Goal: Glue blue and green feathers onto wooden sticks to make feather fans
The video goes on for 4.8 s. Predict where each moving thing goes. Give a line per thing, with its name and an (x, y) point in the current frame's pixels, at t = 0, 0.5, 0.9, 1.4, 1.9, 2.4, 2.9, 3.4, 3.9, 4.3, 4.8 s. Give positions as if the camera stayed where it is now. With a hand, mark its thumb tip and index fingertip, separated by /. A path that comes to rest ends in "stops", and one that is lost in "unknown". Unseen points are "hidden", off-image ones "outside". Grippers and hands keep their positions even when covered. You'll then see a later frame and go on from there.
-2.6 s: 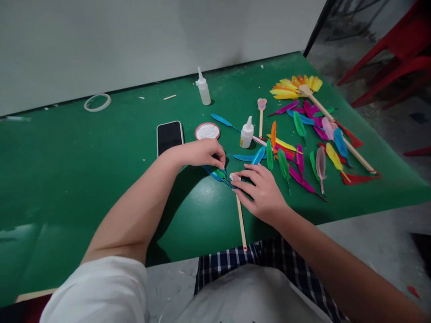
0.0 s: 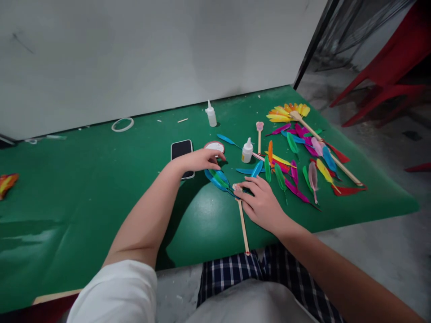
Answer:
left hand: (221, 169)/(225, 162) (227, 173)/(231, 167) (228, 179)/(226, 179) (227, 180)/(225, 180) (230, 184)/(229, 184) (230, 184)/(229, 184) (231, 185)/(229, 185) (231, 185)/(229, 185) (230, 184)/(229, 185) (214, 154)/(219, 151) (222, 172)/(224, 171)

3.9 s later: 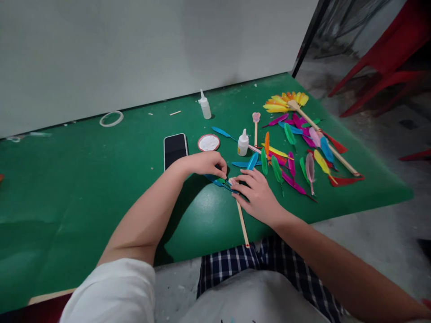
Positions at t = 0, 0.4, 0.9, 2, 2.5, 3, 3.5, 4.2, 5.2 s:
green feather: (264, 161) (264, 161) (264, 161) (264, 161) (264, 161) (264, 161) (261, 167) (243, 163) (232, 168)
left hand: (225, 179)/(224, 179) (208, 148)/(213, 145) (217, 166)/(219, 165) (230, 167)/(222, 169) (227, 174)/(222, 172) (228, 183)/(227, 181) (216, 161)/(217, 161) (247, 160)/(245, 159) (238, 157)/(232, 162)
right hand: (236, 194)/(230, 189) (236, 194)/(229, 188) (237, 195)/(230, 188) (235, 194)/(230, 189) (244, 190)/(239, 177) (267, 180)/(268, 181) (272, 176)/(272, 178) (255, 188)/(254, 181) (261, 192)/(255, 189)

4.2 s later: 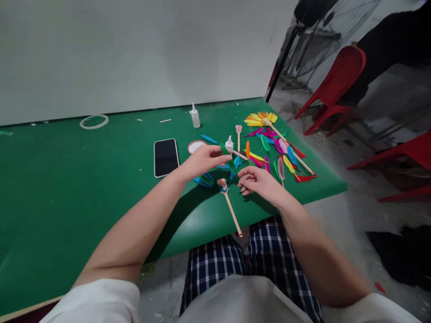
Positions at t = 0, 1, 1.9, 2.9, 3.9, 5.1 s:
green feather: (230, 161) (222, 166) (214, 164) (213, 158) stops
blue feather: (225, 166) (225, 166) (225, 166) (225, 166) (225, 166) (259, 130)
left hand: (232, 158)/(231, 158) (225, 157)/(220, 162) (207, 159)/(206, 159) (205, 156)/(207, 152) (206, 154)/(208, 151) (198, 148)/(204, 148)
right hand: (239, 182)/(239, 177) (244, 187)/(240, 186) (242, 192)/(236, 192) (242, 192)/(236, 191) (246, 191)/(239, 189) (251, 152)/(254, 148)

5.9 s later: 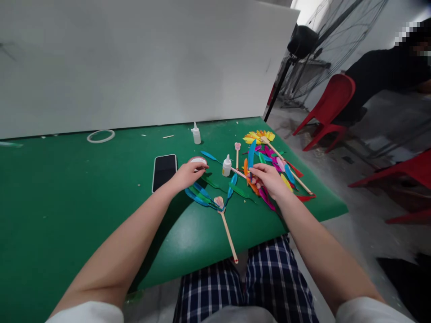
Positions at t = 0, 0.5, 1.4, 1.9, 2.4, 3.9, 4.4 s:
white glue bottle with yellow label: (226, 167) (226, 167) (226, 167) (226, 167) (234, 155) (243, 162) (238, 168)
blue feather: (252, 154) (237, 169) (242, 177) (242, 177) (242, 177) hidden hidden
blue feather: (209, 156) (209, 159) (206, 166) (202, 187) (218, 210) stops
left hand: (204, 170)/(208, 169) (210, 159)/(214, 159) (209, 167)/(215, 147) (205, 181)/(212, 175) (216, 200)/(225, 193) stops
right hand: (249, 169)/(249, 173) (244, 178)/(242, 176) (211, 184)/(211, 183) (229, 165)/(232, 155) (234, 152)/(230, 153) (231, 160)/(239, 162) (229, 164)/(235, 166)

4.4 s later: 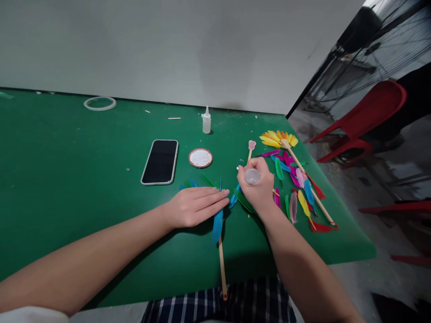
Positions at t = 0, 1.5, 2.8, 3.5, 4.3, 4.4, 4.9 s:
white glue bottle with yellow label: (252, 176) (243, 172) (249, 173) (245, 171) stops
blue feather: (218, 224) (217, 224) (216, 224) (219, 236) stops
left hand: (216, 208)/(227, 203) (217, 207)/(227, 203) (216, 208)/(227, 203) (220, 220)/(231, 215) stops
right hand: (241, 168)/(248, 173) (227, 173)/(231, 155) (267, 150)/(248, 166) (266, 150)/(249, 168) stops

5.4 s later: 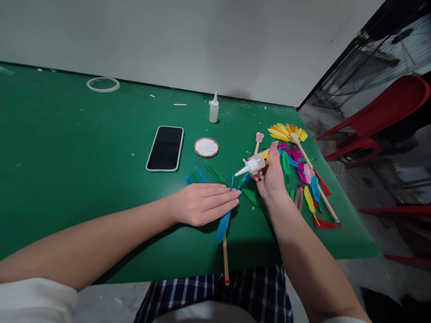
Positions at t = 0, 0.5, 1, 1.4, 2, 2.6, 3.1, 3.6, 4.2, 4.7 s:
white glue bottle with yellow label: (257, 162) (254, 165) (255, 164) (256, 163) (257, 163) (256, 164) (258, 166) (258, 166) (259, 156) (254, 149)
right hand: (280, 141)/(255, 161) (275, 142)/(253, 162) (277, 143)/(254, 162) (277, 142)/(255, 160) (279, 143)/(255, 161) (278, 143)/(255, 161) (282, 143)/(256, 161) (280, 143)/(256, 161) (275, 142)/(257, 150) (255, 149)/(253, 147)

